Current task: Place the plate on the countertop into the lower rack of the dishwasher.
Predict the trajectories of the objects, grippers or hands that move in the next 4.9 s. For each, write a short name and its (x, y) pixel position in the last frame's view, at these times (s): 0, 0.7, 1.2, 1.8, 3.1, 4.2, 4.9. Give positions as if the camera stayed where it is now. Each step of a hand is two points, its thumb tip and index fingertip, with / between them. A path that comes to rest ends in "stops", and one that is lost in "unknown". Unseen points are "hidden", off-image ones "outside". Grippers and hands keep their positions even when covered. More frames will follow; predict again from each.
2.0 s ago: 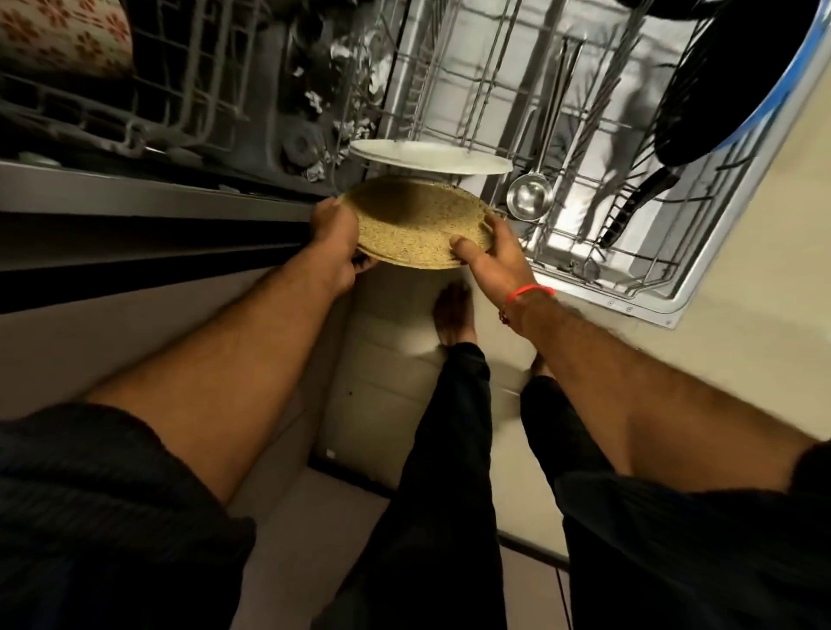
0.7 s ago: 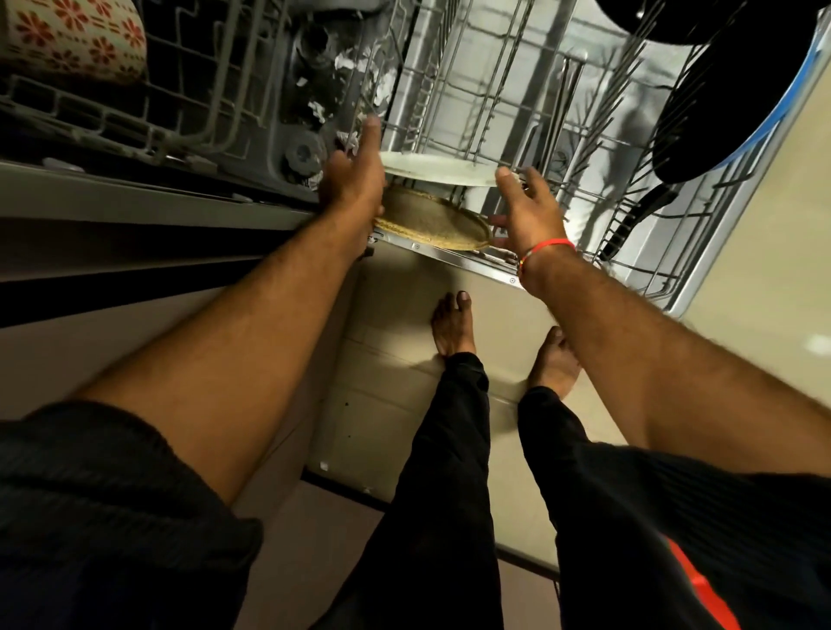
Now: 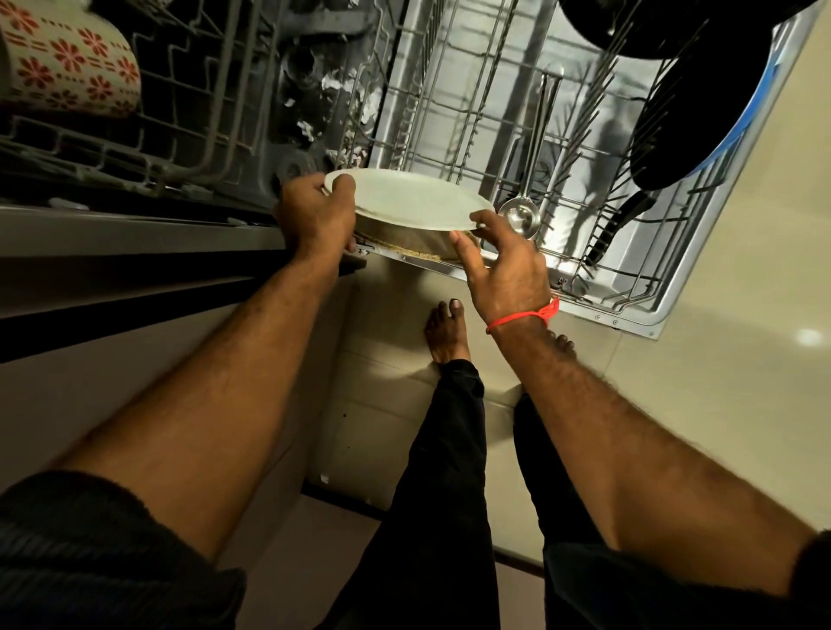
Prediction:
yellow speckled plate: hidden hidden hidden hidden outside hidden (462, 196)
left hand: (340, 182)/(346, 190) (360, 166)/(359, 170) (329, 221)/(329, 180) (126, 572)/outside outside unknown
right hand: (455, 229)/(474, 217) (467, 223)/(481, 205) (484, 245)/(486, 212) (376, 360)/(290, 334) unknown

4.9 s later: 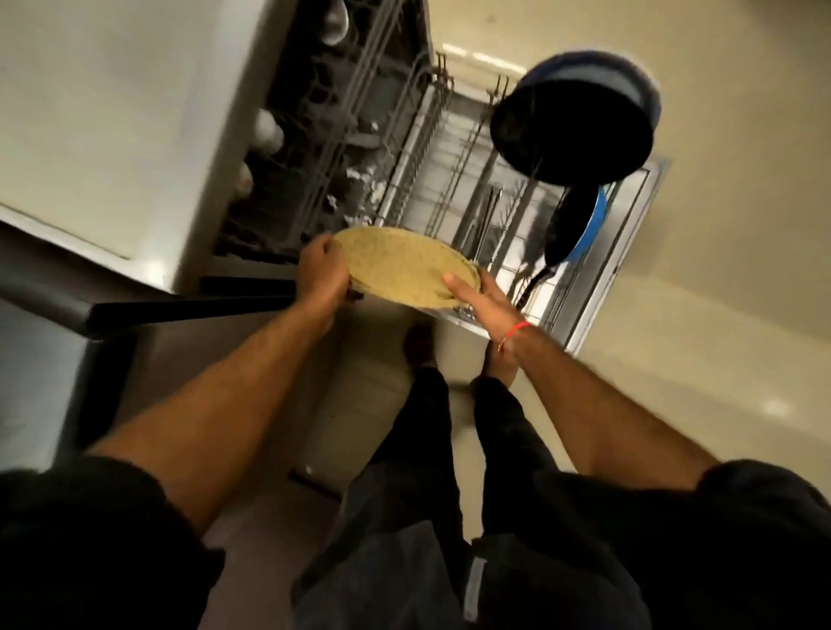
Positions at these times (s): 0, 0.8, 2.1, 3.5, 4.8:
yellow speckled plate: (405, 268) (404, 238) hidden hidden hidden
grey speckled plate: outside outside outside outside (391, 318)
left hand: (336, 241)/(348, 243) (354, 222)/(362, 221) outside outside (325, 292)/(327, 278)
right hand: (440, 279)/(458, 271) (423, 250)/(429, 255) outside outside (437, 320)/(485, 286)

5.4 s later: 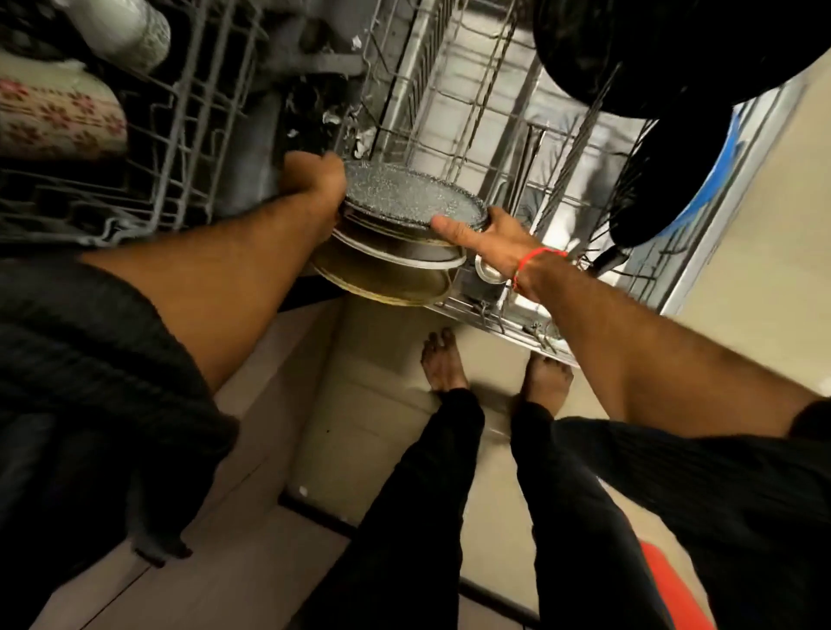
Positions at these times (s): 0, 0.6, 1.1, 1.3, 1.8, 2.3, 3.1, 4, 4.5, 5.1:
grey speckled plate: (413, 197) (413, 173) hidden hidden hidden hidden hidden hidden hidden (432, 147)
grey speckled plate: outside outside outside outside outside outside outside outside (376, 289) (417, 154)
left hand: (327, 154)/(320, 163) (325, 141)/(316, 139) (213, 295)/(181, 228) outside unknown
right hand: (435, 224)/(467, 212) (466, 201)/(491, 194) (395, 281)/(378, 259) outside unknown

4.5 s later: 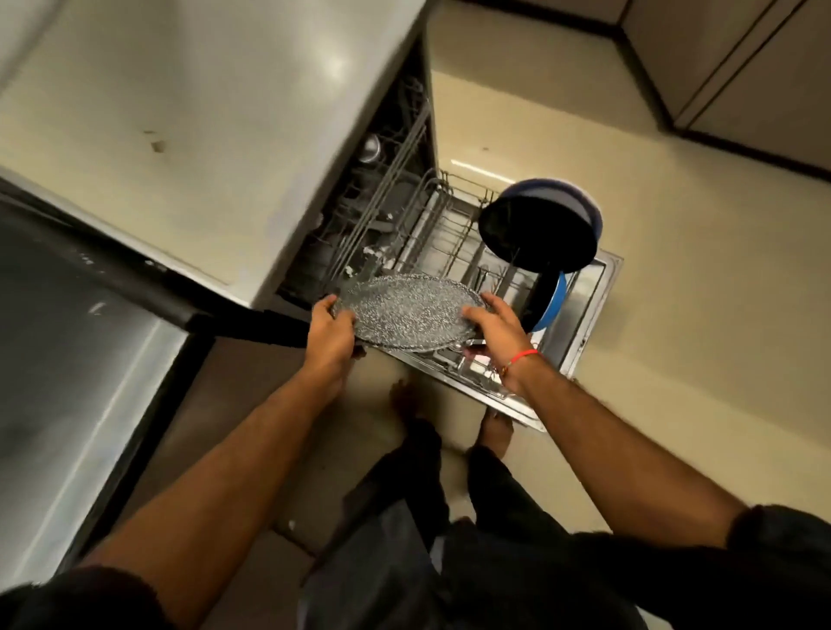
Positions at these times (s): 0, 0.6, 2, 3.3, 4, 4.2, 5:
grey speckled plate: (410, 312) (418, 277) (447, 214) (440, 237) stops
left hand: (348, 318)/(343, 303) (365, 240)/(366, 259) (399, 229)/(398, 211) (404, 277)/(412, 255) (235, 423)/(219, 376) (76, 559)/(27, 523) outside
right hand: (461, 312)/(476, 296) (433, 283)/(448, 289) (476, 251)/(482, 238) (476, 278)/(475, 263) (310, 335)/(290, 333) (143, 436)/(120, 441) outside

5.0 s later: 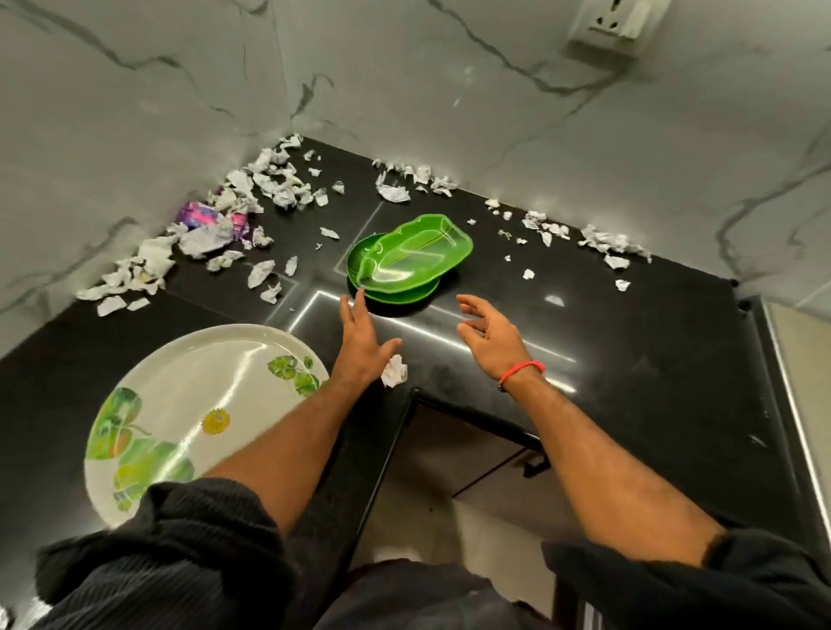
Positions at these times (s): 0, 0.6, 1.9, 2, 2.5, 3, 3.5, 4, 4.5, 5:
green leaf-shaped plate: (413, 253) (412, 253) (713, 446) (791, 530) outside outside outside outside outside hidden
left hand: (402, 346)/(361, 291) (396, 344)/(346, 271) (636, 387)/(649, 372) (689, 440)/(710, 433) outside outside outside (790, 625)/outside outside outside
right hand: (459, 329)/(458, 302) (450, 241)/(460, 247) (735, 542)/(770, 518) (801, 620)/outside outside outside outside outside outside outside

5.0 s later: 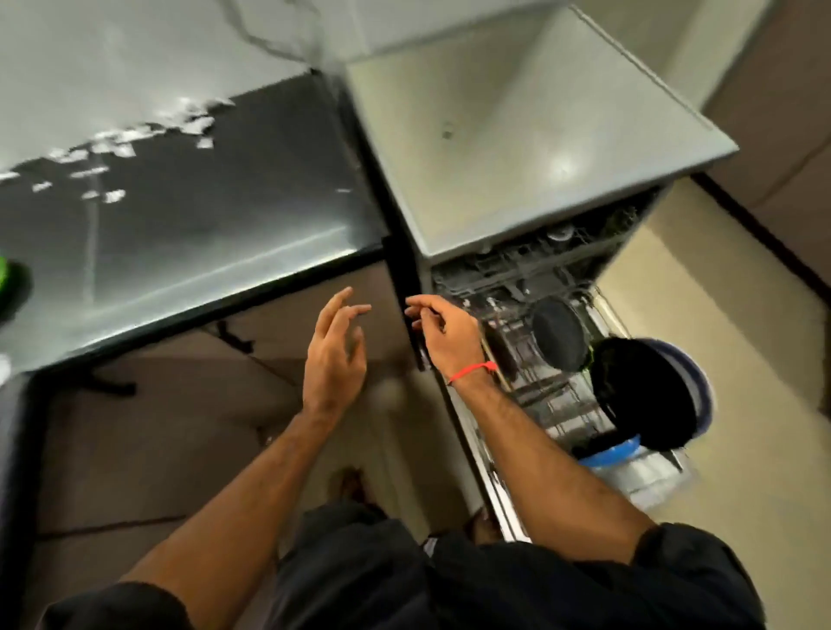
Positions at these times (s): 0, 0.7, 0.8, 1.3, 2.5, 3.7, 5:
large white plate with leaf print: outside outside outside outside (126, 408) (668, 386) (631, 391)
left hand: (356, 331)/(366, 309) outside outside outside outside (609, 324)/(601, 320) (599, 362)/(610, 337)
right hand: (428, 315)/(409, 305) outside outside outside (93, 421)/(91, 408) (772, 482)/(804, 464) (666, 456)/(677, 445)

